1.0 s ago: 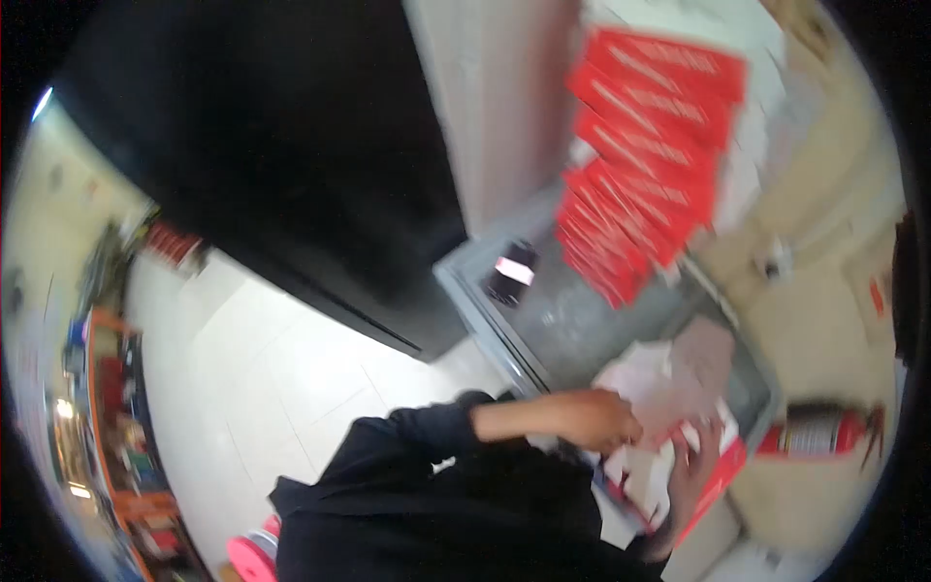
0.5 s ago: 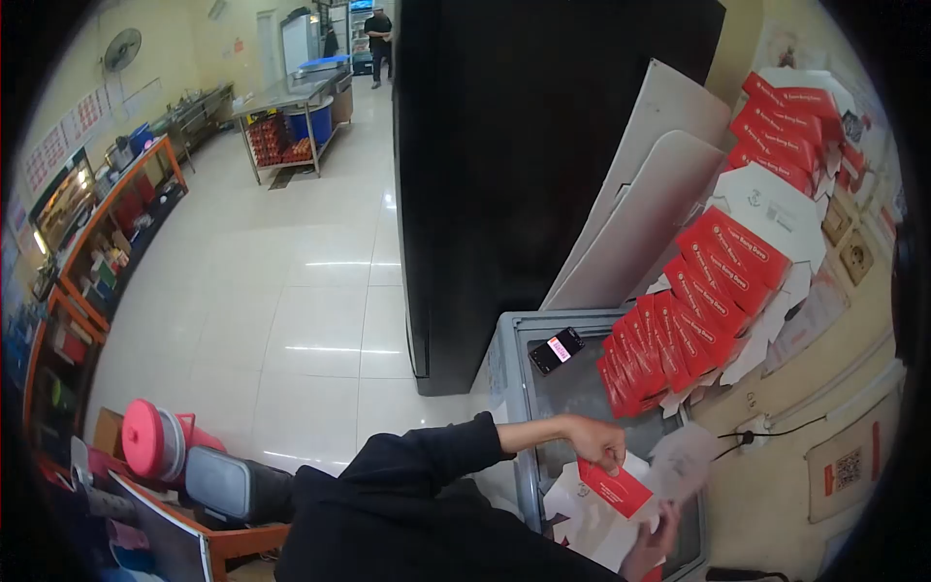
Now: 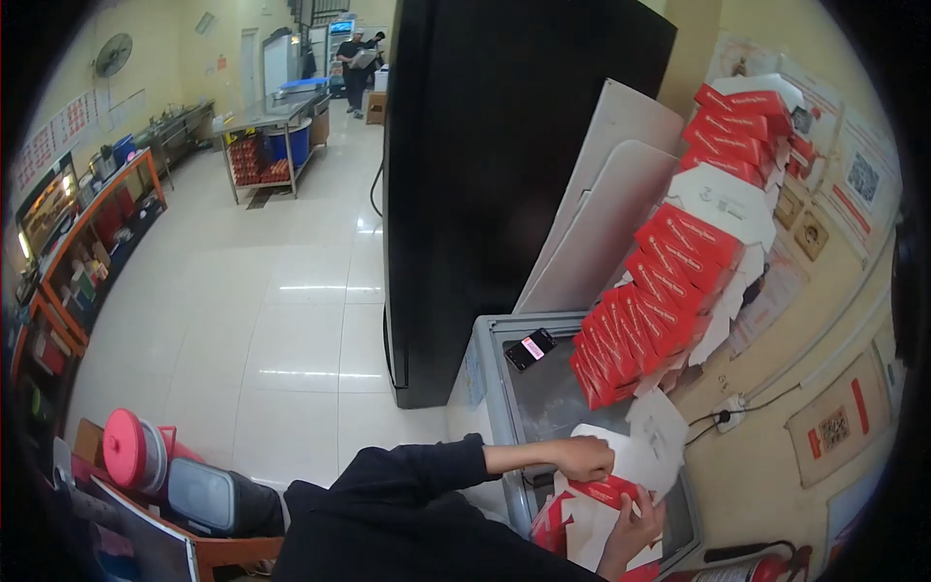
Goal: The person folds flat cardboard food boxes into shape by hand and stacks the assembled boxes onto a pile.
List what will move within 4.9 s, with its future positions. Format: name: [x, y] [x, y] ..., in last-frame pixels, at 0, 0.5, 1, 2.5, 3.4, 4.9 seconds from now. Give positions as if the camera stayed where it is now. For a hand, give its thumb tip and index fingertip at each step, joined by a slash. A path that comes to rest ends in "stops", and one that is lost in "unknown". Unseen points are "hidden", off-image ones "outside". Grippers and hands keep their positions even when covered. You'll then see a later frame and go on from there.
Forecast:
red and white cardboard food box: [623, 474] [645, 496] [667, 460] [727, 218] [724, 237] [724, 237]
red and white cardboard food box: [585, 538] [585, 538] [585, 538] [585, 538] [580, 524] [574, 521]
left hand: [600, 483]/[596, 478] [622, 493]/[627, 484] [655, 464]/[677, 453] [754, 241]/[759, 232] [593, 533]/[592, 532] [568, 532]/[568, 529]
right hand: [628, 496]/[641, 485] [669, 511]/[667, 520] [681, 473]/[680, 480] [665, 478]/[691, 476] outside outside/[580, 574]

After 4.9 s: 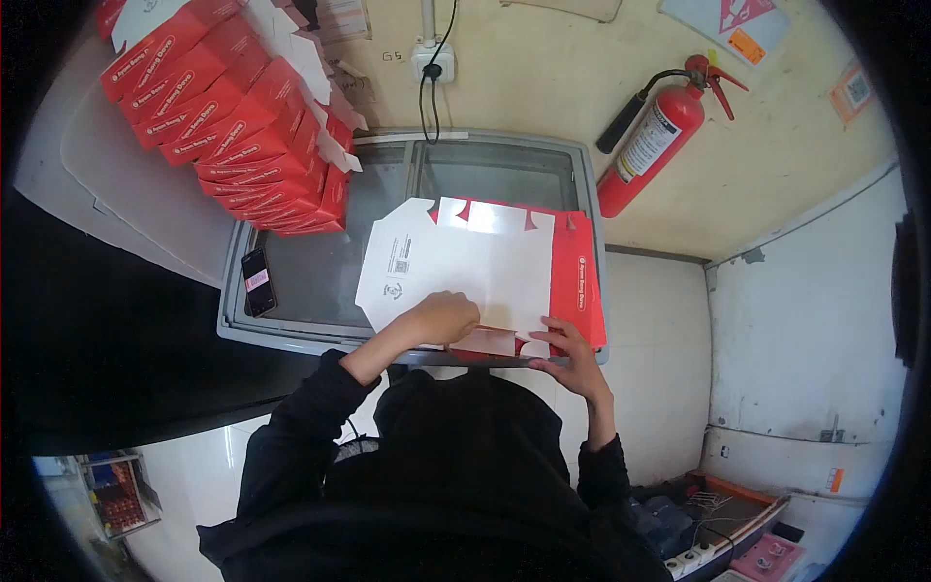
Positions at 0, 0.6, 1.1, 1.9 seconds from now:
left hand: [469, 331]/[467, 327] [466, 330]/[470, 326] [478, 339]/[468, 327] [472, 288]/[470, 298]
right hand: [533, 363]/[534, 335] [500, 336]/[497, 333] [501, 331]/[501, 331] [556, 305]/[565, 287]

